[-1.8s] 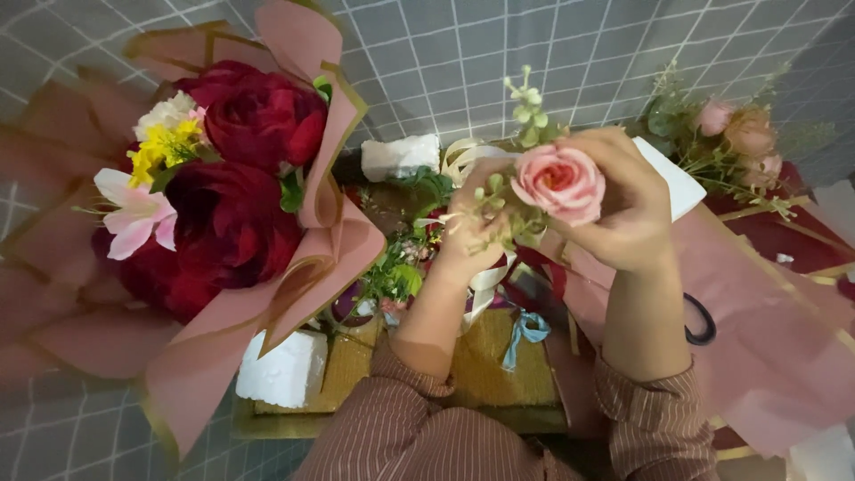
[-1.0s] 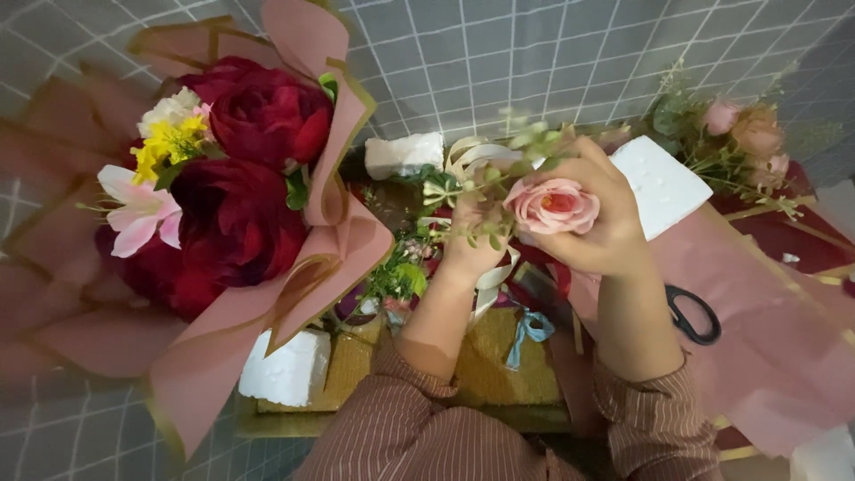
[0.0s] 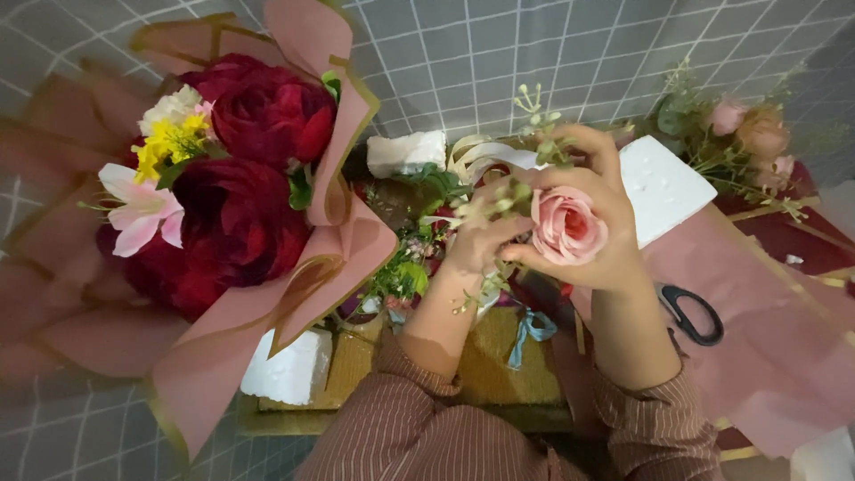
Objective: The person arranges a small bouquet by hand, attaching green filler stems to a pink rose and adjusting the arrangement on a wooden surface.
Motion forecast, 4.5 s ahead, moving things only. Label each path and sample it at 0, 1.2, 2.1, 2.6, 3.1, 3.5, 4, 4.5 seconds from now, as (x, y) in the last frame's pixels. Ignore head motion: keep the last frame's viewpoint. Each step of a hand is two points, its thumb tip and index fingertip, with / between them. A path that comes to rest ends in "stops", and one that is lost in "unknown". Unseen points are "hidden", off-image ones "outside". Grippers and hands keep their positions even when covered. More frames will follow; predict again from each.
pink rose with green filler stems: (565, 223) (552, 224) (581, 219) (581, 220) (572, 226) (565, 227) (567, 225) (542, 230)
left hand: (544, 224)/(553, 200) (532, 202)/(534, 171) (557, 226)/(555, 179) (557, 240)/(543, 186) (551, 239)/(550, 187) (552, 234)/(551, 190) (556, 234)/(554, 194) (518, 227)/(539, 185)
right hand: (495, 246)/(528, 175) (496, 212)/(541, 177) (548, 198)/(577, 200) (540, 209)/(562, 209) (540, 199)/(546, 229) (592, 205)/(555, 237) (575, 203)/(552, 230) (641, 172)/(636, 155)

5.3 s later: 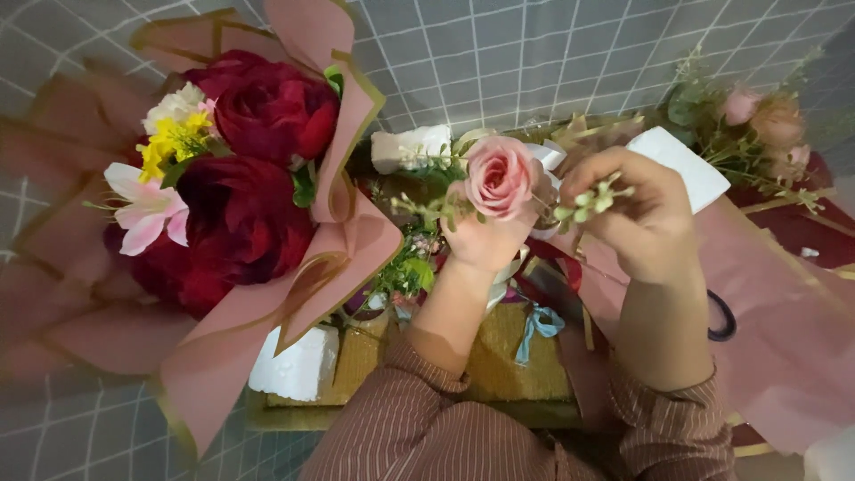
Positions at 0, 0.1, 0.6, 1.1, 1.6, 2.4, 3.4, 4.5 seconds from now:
pink rose with green filler stems: (500, 178) (496, 176) (544, 196) (569, 208) (579, 208) (536, 247) (525, 251) (529, 263)
left hand: (513, 215)/(543, 191) (513, 215)/(543, 189) (519, 205)/(556, 177) (499, 185)/(535, 157) (521, 258)/(500, 186) (516, 242)/(511, 217) (508, 269)/(496, 236) (516, 270)/(512, 251)
right hand: (574, 205)/(571, 195) (577, 223)/(561, 211) (607, 233)/(618, 180) (548, 239)/(577, 172) (568, 214)/(590, 175) (524, 235)/(548, 212) (521, 256)/(541, 224) (535, 266)/(530, 232)

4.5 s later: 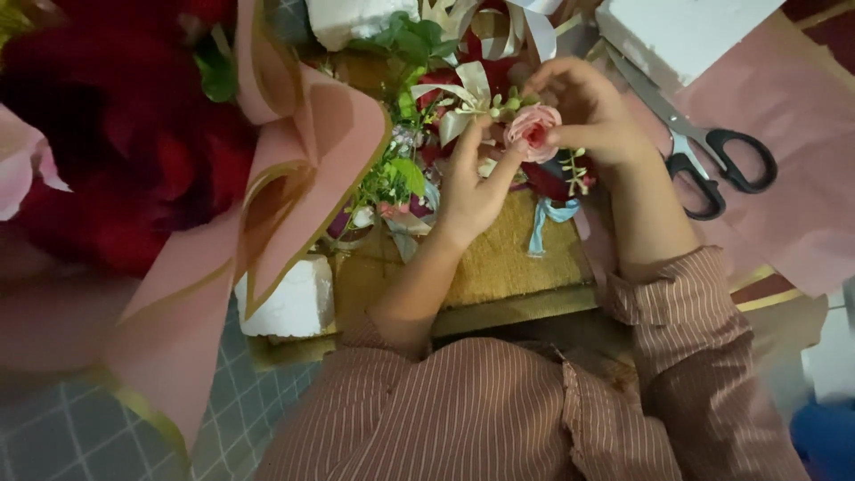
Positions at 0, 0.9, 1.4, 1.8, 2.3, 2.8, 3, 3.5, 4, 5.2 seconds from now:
pink rose with green filler stems: (533, 132) (520, 134) (515, 131) (514, 133) (523, 128) (525, 119) (516, 119) (505, 113) (517, 106) (521, 124)
left hand: (520, 144)/(509, 122) (518, 144)/(507, 124) (511, 137)/(505, 134) (503, 131)/(504, 126) (521, 142)/(516, 128) (518, 138)/(518, 121) (509, 134)/(501, 103) (483, 120)/(484, 100) (497, 124)/(489, 98) (505, 133)/(500, 97)
right hand: (541, 136)/(532, 90) (525, 131)/(514, 108) (517, 148)/(508, 113) (530, 125)/(507, 109) (531, 119)/(516, 105) (531, 101)/(526, 83) (531, 109)/(519, 75) (536, 141)/(524, 84) (520, 125)/(521, 82) (505, 142)/(511, 90)

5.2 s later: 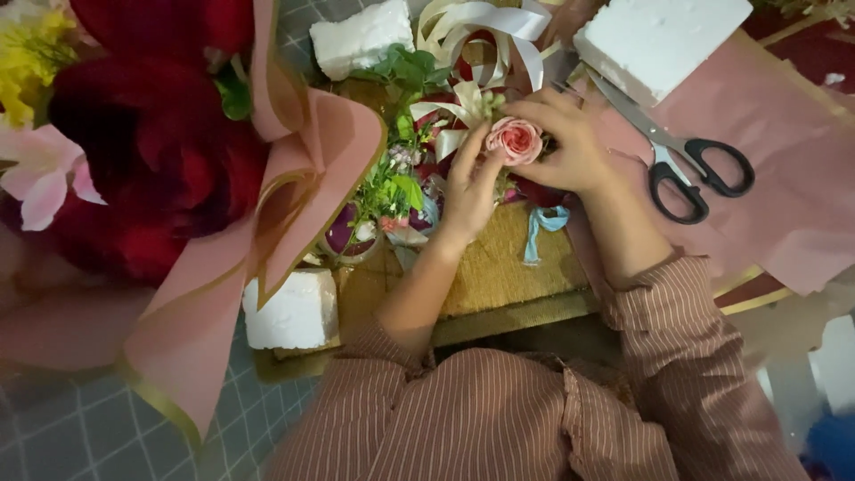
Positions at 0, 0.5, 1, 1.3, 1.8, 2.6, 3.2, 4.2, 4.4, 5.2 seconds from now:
pink rose with green filler stems: (514, 140) (530, 140) (526, 144) (528, 142) (534, 137) (528, 141) stops
left hand: (499, 149)/(494, 116) (514, 155)/(512, 141) (495, 147)/(508, 137) (493, 144)/(497, 118) (525, 164)/(519, 132) (528, 169)/(506, 126) (520, 166)/(511, 129) (526, 167)/(520, 138) (526, 165)/(520, 131) (532, 169)/(527, 147)
right hand: (500, 157)/(503, 109) (500, 151)/(521, 124) (498, 144)/(515, 127) (506, 134)/(511, 126) (517, 123)/(521, 121) (509, 133)/(529, 146) (500, 143)/(513, 134) (511, 132)/(527, 137) (511, 131)/(528, 138) (528, 123)/(534, 144)

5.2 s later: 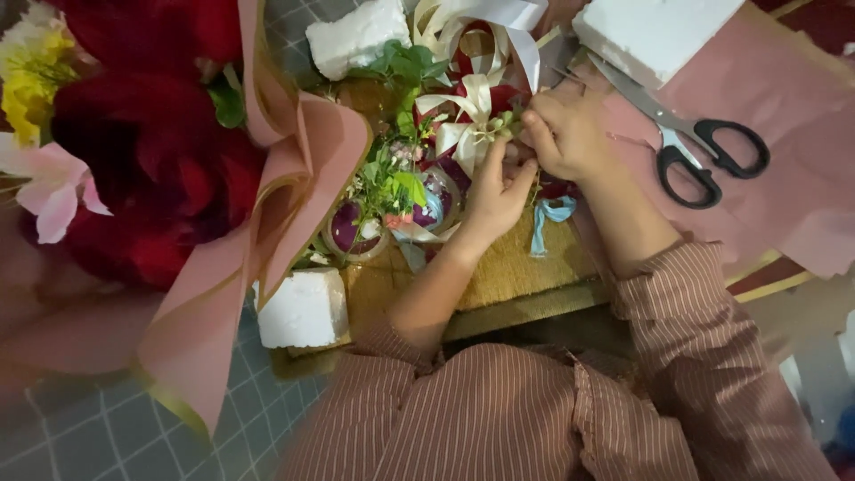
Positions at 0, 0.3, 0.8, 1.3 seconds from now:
pink rose with green filler stems: (524, 134) (523, 134) (533, 114) (518, 128)
left hand: (535, 161)/(530, 138) (537, 162)/(532, 139) (527, 150)/(515, 118) (515, 144)/(506, 134)
right hand: (528, 114)/(536, 134) (533, 106)/(538, 130) (541, 116)/(522, 86) (531, 128)/(517, 110)

